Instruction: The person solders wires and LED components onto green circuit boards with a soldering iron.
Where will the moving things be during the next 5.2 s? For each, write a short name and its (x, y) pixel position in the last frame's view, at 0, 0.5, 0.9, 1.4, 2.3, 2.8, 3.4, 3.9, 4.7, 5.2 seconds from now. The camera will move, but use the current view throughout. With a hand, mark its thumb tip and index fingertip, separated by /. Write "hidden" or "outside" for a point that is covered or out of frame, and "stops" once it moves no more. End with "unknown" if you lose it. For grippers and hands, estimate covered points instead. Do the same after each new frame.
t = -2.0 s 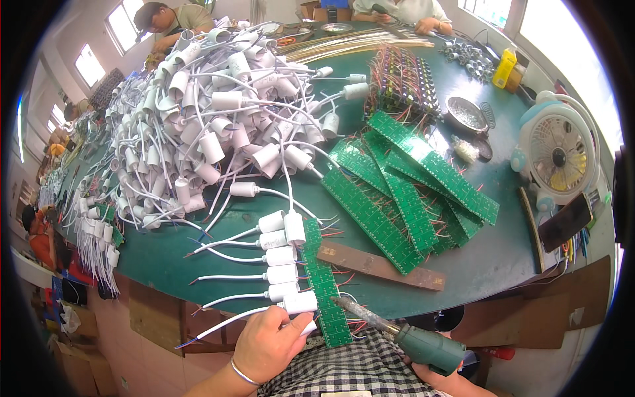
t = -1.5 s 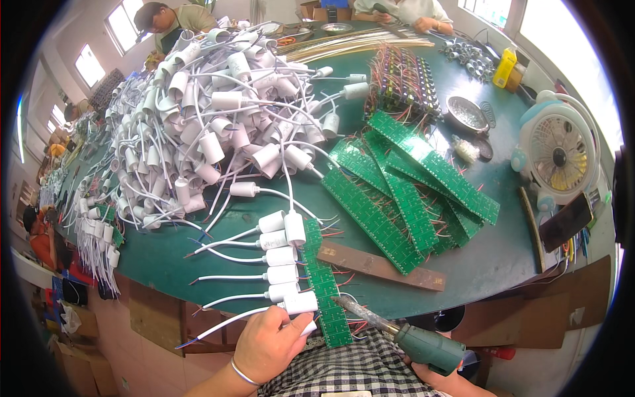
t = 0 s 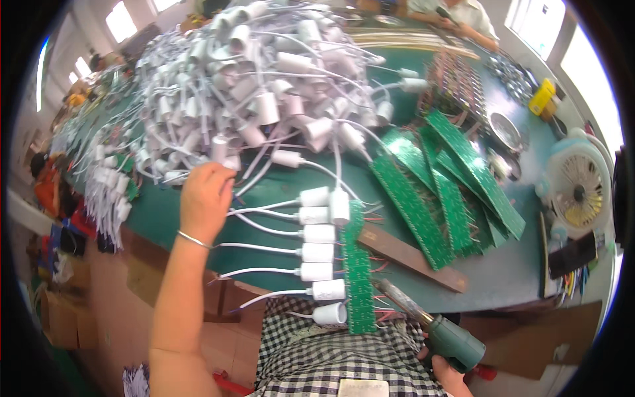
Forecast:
green-handled soldering iron: (443, 333) (434, 334) (432, 331) (452, 328) (433, 346) (429, 348) (420, 353) (420, 354) (418, 349) (432, 350)
white lamp socket with cable: (329, 314) (329, 314) (329, 314) (361, 281) stops
white lamp socket with cable: (229, 163) (211, 193) (307, 330) hidden hidden hidden hidden hidden hidden hidden
left hand: (228, 185)/(229, 174) (207, 203)/(203, 181) (318, 329)/(309, 323) (347, 255)/(348, 254) (339, 319)/(341, 315) stops
right hand: (432, 351)/(433, 332) (426, 353)/(424, 338) (424, 351)/(424, 333) (443, 350)/(443, 330) (424, 366)/(424, 348) (423, 368)/(426, 351) (417, 371)/(417, 358) (417, 370)/(416, 360) (416, 367)/(417, 355) (422, 369)/(421, 355)

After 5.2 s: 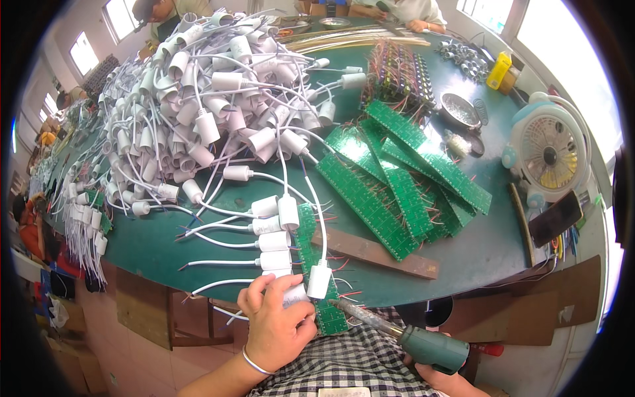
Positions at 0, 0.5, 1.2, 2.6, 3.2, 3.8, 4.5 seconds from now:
green-handled soldering iron: (418, 340) hidden hidden (428, 346) (410, 354) (404, 355) (408, 359)
white lamp socket with cable: (141, 207) (141, 207) (141, 207) (296, 333) hidden hidden hidden
left hand: (307, 321)/(307, 317) (314, 319)/(313, 314) (298, 309)/(286, 292) (308, 343)/(311, 340) (311, 336)/(310, 333) stops

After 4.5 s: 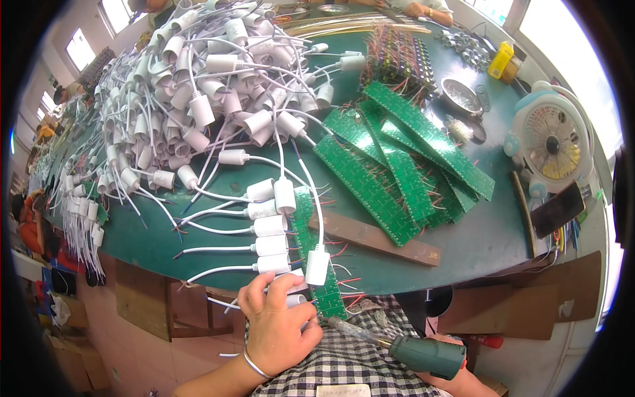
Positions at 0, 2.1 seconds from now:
green-handled soldering iron: (409, 350) (432, 332)
right hand: (409, 369)/(409, 355) (422, 352)/(420, 335)

